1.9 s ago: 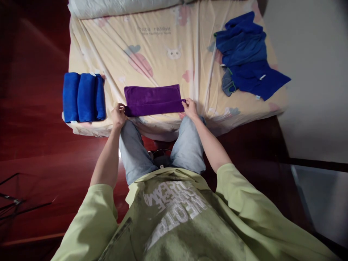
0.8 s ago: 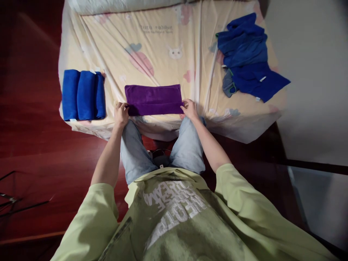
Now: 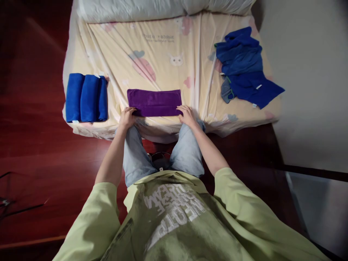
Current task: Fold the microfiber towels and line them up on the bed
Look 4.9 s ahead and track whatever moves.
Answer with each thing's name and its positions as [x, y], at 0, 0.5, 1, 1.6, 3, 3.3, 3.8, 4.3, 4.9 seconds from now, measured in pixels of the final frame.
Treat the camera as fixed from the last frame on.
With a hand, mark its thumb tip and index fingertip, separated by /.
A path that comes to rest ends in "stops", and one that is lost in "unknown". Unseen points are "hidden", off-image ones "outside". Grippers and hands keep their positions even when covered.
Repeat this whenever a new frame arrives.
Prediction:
purple microfiber towel: [155, 103] [155, 107] [155, 110] [155, 110] [155, 108] [157, 108] [157, 108] [131, 100] [114, 101]
left hand: [134, 117]/[139, 111] [130, 110]/[131, 105] [133, 113]/[132, 110] [138, 118]/[139, 112] [129, 106]/[129, 102] [131, 106]/[132, 103] [136, 113]/[141, 108] [114, 126]/[121, 119] [117, 126]/[122, 116]
right hand: [179, 115]/[174, 109] [180, 106]/[181, 105] [178, 112]/[179, 109] [177, 117]/[174, 111] [179, 107]/[180, 102] [179, 106]/[180, 101] [178, 114]/[173, 110] [149, 79]/[144, 80] [112, 83]/[104, 81]

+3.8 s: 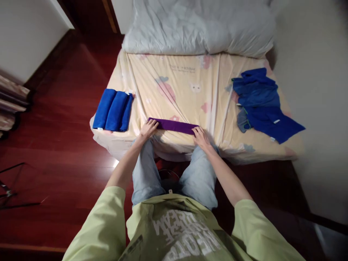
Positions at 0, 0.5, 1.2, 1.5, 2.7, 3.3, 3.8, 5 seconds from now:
purple microfiber towel: [173, 126] [152, 116] [136, 114] [133, 113] stops
teal-blue microfiber towel: [257, 96] [257, 96] [257, 96] [257, 96] [257, 96] [259, 98] hidden [189, 142]
left hand: [155, 128]/[159, 124] [134, 138]/[141, 132] [136, 138]/[141, 129] [152, 154]/[149, 142] unknown
right hand: [194, 135]/[190, 131] [173, 101]/[168, 101] [138, 99]/[132, 97] [190, 132]/[186, 128] [223, 126]/[229, 120] [234, 107]/[242, 103] unknown

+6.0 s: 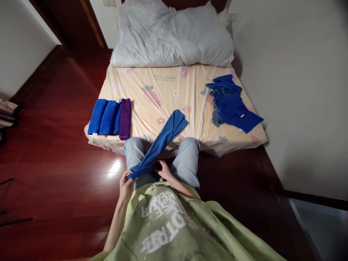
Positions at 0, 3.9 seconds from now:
teal-blue microfiber towel: [162, 142] [165, 117]
left hand: [134, 177]/[131, 175] [19, 108]/[32, 105]
right hand: [156, 171]/[155, 162] [252, 99]/[249, 98]

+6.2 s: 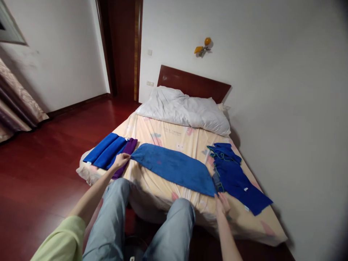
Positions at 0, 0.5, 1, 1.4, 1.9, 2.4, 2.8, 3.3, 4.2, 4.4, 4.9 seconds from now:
teal-blue microfiber towel: [173, 167] [171, 172] [171, 176] [170, 176] [169, 178] [167, 177] [170, 173] [172, 172] stops
left hand: [130, 158]/[131, 160] [129, 171]/[133, 173] [124, 178]/[127, 180] [137, 159]/[139, 160] [145, 148]/[144, 147] [144, 146]/[143, 146] [151, 153]/[150, 148] [150, 156]/[149, 149] [128, 204]/[131, 204] [128, 205]/[131, 205] [134, 202]/[136, 203]

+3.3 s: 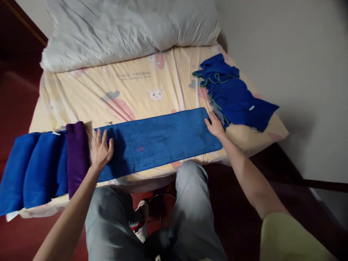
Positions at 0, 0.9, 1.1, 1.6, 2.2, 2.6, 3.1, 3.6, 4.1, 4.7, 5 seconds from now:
teal-blue microfiber towel: [158, 141] [158, 141] [158, 141] [158, 141] [161, 139] [162, 139] [160, 138] [162, 138] [185, 122] hidden hidden
left hand: [112, 140]/[106, 130] [114, 234]/[120, 223] [116, 234]/[122, 223] [122, 223]/[127, 215] [149, 121]/[152, 119] [151, 117]/[152, 117] [151, 113]/[152, 111] [150, 102]/[151, 101] unknown
right hand: [205, 119]/[207, 112] [166, 179]/[166, 177] [166, 176]/[166, 175] [164, 168]/[164, 169] [164, 164]/[162, 164] [164, 163]/[161, 164] [165, 164]/[162, 165] [172, 168]/[167, 169] unknown

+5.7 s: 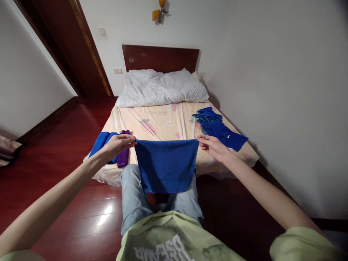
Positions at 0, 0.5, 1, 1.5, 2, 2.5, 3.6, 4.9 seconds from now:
teal-blue microfiber towel: [166, 165] [165, 113] [160, 144] [159, 144] [160, 145] [160, 145] [160, 147] [160, 149]
left hand: [136, 139]/[133, 138] [137, 103]/[132, 96] [144, 158]/[143, 155] [142, 156]/[142, 156] [141, 158]/[142, 159] [144, 157]/[141, 161] [142, 164]/[142, 164] [142, 155]/[141, 159]
right hand: [195, 139]/[198, 138] [192, 111]/[194, 110] [173, 159]/[174, 158] [175, 156]/[177, 156] [175, 162]/[177, 161] [174, 157]/[175, 156] unknown

